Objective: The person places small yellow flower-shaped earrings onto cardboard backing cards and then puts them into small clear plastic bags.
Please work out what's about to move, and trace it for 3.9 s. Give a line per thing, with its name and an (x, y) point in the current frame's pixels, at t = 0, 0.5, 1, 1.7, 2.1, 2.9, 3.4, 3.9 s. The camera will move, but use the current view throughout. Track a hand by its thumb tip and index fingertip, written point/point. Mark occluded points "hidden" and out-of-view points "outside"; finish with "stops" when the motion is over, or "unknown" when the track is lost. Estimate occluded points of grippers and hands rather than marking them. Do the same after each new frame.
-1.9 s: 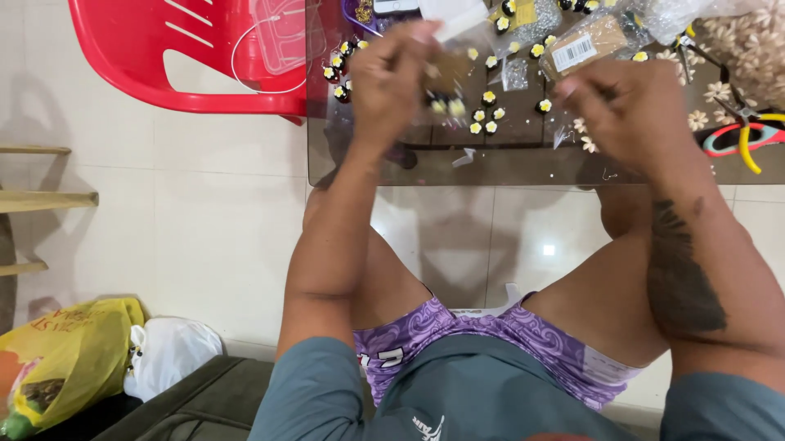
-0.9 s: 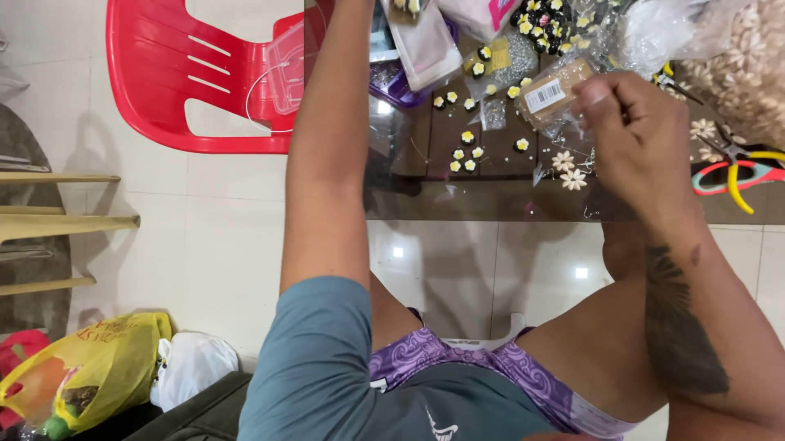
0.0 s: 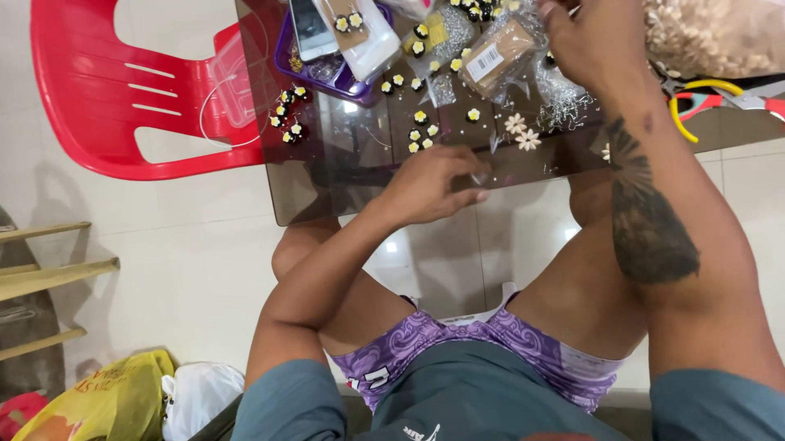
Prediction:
plastic packet of cards with barcode label: (497, 56) (506, 57) (530, 49) (503, 67) (497, 69) (506, 68) (505, 83) hidden
brown cardboard backing card: hidden hidden hidden hidden hidden hidden (484, 70) (426, 84)
left hand: (486, 194)/(483, 167) (349, 108)/(347, 96) (230, 106)/(248, 110) (391, 135)/(389, 104) (483, 112)/(471, 73) (492, 118)/(476, 76) (480, 105)/(448, 52) (441, 116)/(413, 64)
right hand: (551, 6)/(540, 9) (549, 17)/(566, 11) (537, 30)/(556, 29) (551, 36)/(559, 42) (533, 44)/(523, 40) (536, 34)/(548, 46) (532, 36)/(544, 46) (451, 53)/(451, 76)

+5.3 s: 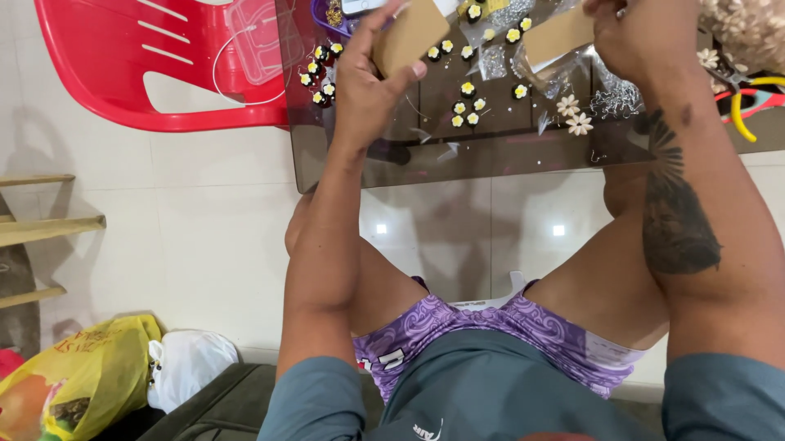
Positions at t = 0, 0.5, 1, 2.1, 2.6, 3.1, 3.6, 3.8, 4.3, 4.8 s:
plastic packet of cards with barcode label: (558, 51) (588, 29) stops
brown cardboard backing card: (410, 36) (444, 96) (313, 52) (300, 64) (419, 68) (439, 94) (436, 79) (441, 75) stops
brown cardboard card, narrow-looking: (558, 33) (526, 23) stops
black bead earring with yellow flower: (329, 91) (329, 91) hidden hidden (461, 84) (461, 89) (463, 84) (464, 81) hidden hidden
left hand: (421, 68)/(399, 6) (428, 117)/(430, 31) (277, 36)/(294, 64) (270, 49)/(274, 72) (436, 92)/(436, 71) (447, 83)/(448, 93) (434, 82)/(442, 71) (440, 83)/(418, 25) (443, 83)/(434, 38) (446, 86)/(437, 43)
right hand: (610, 13)/(592, 12) (460, 93)/(470, 101) (388, 89)/(394, 105) (390, 95)/(380, 97) (461, 69)/(471, 55) (464, 84)/(463, 79) (464, 69)/(460, 71) (471, 60)/(468, 62) stops

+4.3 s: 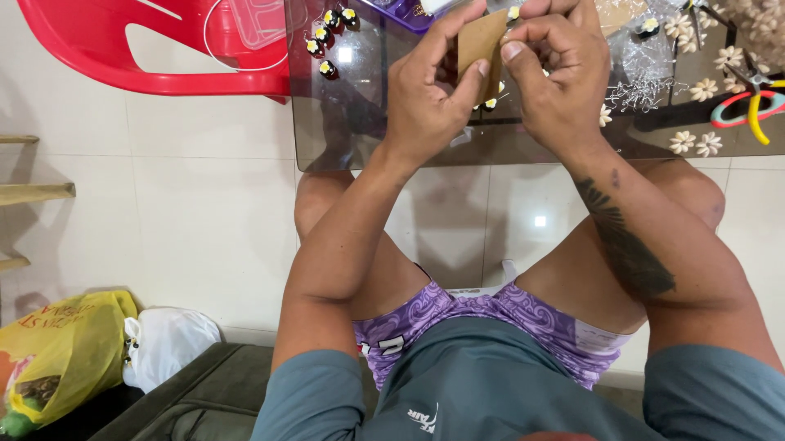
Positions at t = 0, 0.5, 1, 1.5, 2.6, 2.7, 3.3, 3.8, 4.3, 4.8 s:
brown cardboard backing card: (482, 54) (482, 53) (482, 54) (483, 47) hidden hidden hidden (424, 29) outside (485, 13)
black bead earring with yellow flower: (328, 69) (328, 69) (328, 69) (328, 69) hidden hidden hidden (491, 25) (493, 40) (508, 74)
left hand: (480, 62)/(478, 10) (483, 66)/(482, 15) (486, 67)/(478, 14) (481, 63)/(480, 17) (274, 31)/(260, 71) (269, 36)/(256, 74) unknown
right hand: (511, 43)/(507, 41) (514, 41)/(511, 41) (514, 42)/(512, 42) (507, 53)/(507, 54) (383, 88)/(378, 76) (349, 87)/(355, 78) (399, 40)/(394, 42) outside/(486, 7) (498, 16)/(495, 14) (506, 36)/(506, 52)

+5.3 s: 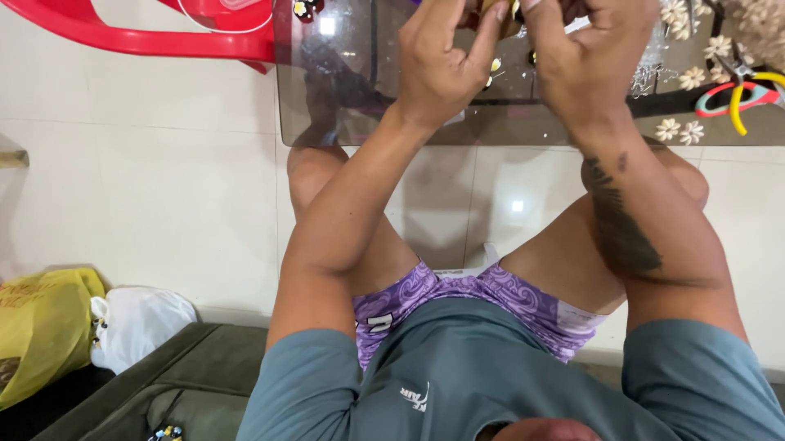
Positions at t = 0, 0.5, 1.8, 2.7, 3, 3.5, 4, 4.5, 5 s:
brown cardboard backing card: (497, 9) outside outside outside (543, 5) outside outside outside outside
black bead earring with yellow flower: hidden hidden (496, 23) (502, 37) (517, 42) outside outside outside outside
black bead earring with yellow flower: (519, 11) hidden (524, 22) (528, 40) (544, 45) outside outside outside outside
left hand: (496, 5)/(491, 17) (504, 9)/outside outside (508, 11)/(510, 3) (517, 18)/outside outside outside outside outside
right hand: outside/(561, 24) outside/(547, 2) outside (535, 11)/(550, 24) (551, 22)/(567, 31) outside outside outside outside

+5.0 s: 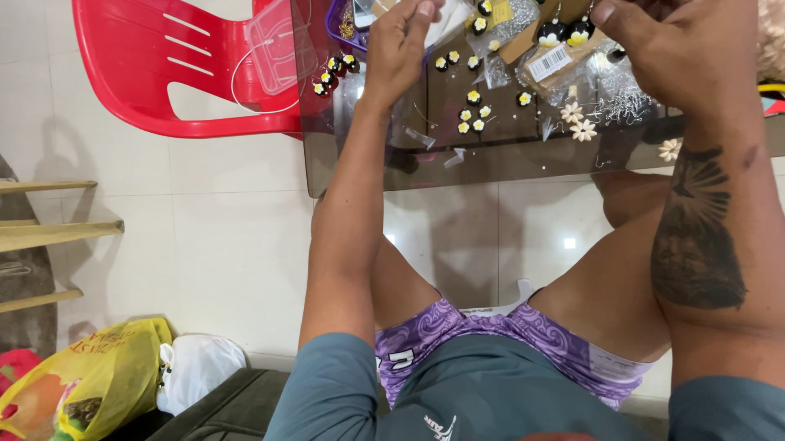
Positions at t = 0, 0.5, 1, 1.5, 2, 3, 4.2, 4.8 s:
brown cardboard backing card: (565, 17) (556, 35) (532, 75) (546, 46) (543, 32) (520, 28) (511, 47) (540, 34)
black bead earring with yellow flower: (551, 36) (534, 69) (513, 121) (527, 96) (526, 65) (500, 55) (486, 81) (503, 70)
black bead earring with yellow flower: (579, 33) (559, 63) (534, 110) (550, 88) (550, 63) (525, 57) (512, 87) (528, 77)
small clear plastic bag: (439, 22) (446, 29) (481, 101) (460, 90) (484, 116) (488, 144) (478, 152) (487, 138)
left hand: (425, 5)/(441, 10) (433, 29)/(444, 16) (473, 96)/(456, 111) (471, 90)/(451, 105) (477, 86)/(475, 53) (487, 107)/(489, 104) stops
right hand: (600, 7)/(642, 29) (577, 37)/(583, 35) (535, 85)/(529, 74) (555, 61)/(557, 54) (558, 43)/(565, 30) (533, 33)/(542, 46) (521, 64)/(542, 72) (542, 58)/(555, 63)

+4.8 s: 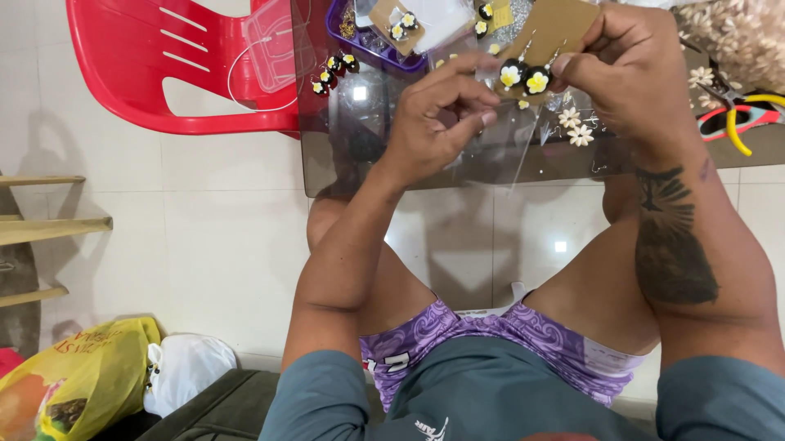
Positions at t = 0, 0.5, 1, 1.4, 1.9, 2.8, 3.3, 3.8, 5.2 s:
brown cardboard backing card: (549, 39) (526, 60) (531, 63) (525, 65) (547, 72) (546, 81) (531, 92) (554, 62) (545, 10)
black bead earring with yellow flower: (512, 74) (497, 94) (505, 97) (499, 92) (510, 105) (515, 109) (505, 118) (513, 94) (513, 35)
black bead earring with yellow flower: (536, 81) (520, 98) (524, 104) (516, 99) (529, 110) (533, 116) (521, 118) (532, 101) (529, 49)
small clear plastic bag: (494, 141) (499, 160) (495, 162) (506, 163) (498, 174) (492, 168) (481, 135) (492, 141) (483, 108)
left hand: (491, 110)/(494, 104) (493, 118)/(500, 118) (496, 121)/(502, 118) (499, 123)/(505, 119) (498, 120)/(505, 128) (508, 121)/(513, 111) (488, 94)/(501, 115) (484, 110)/(487, 99) (461, 66)/(474, 42)
right hand: (551, 63)/(564, 68) (543, 77)/(561, 79) (518, 79)/(514, 65) (505, 77)/(512, 65) (527, 90)/(534, 83) (534, 93)/(558, 92) (521, 98)/(533, 101) (532, 81)/(559, 81) (536, 18)/(548, 14)

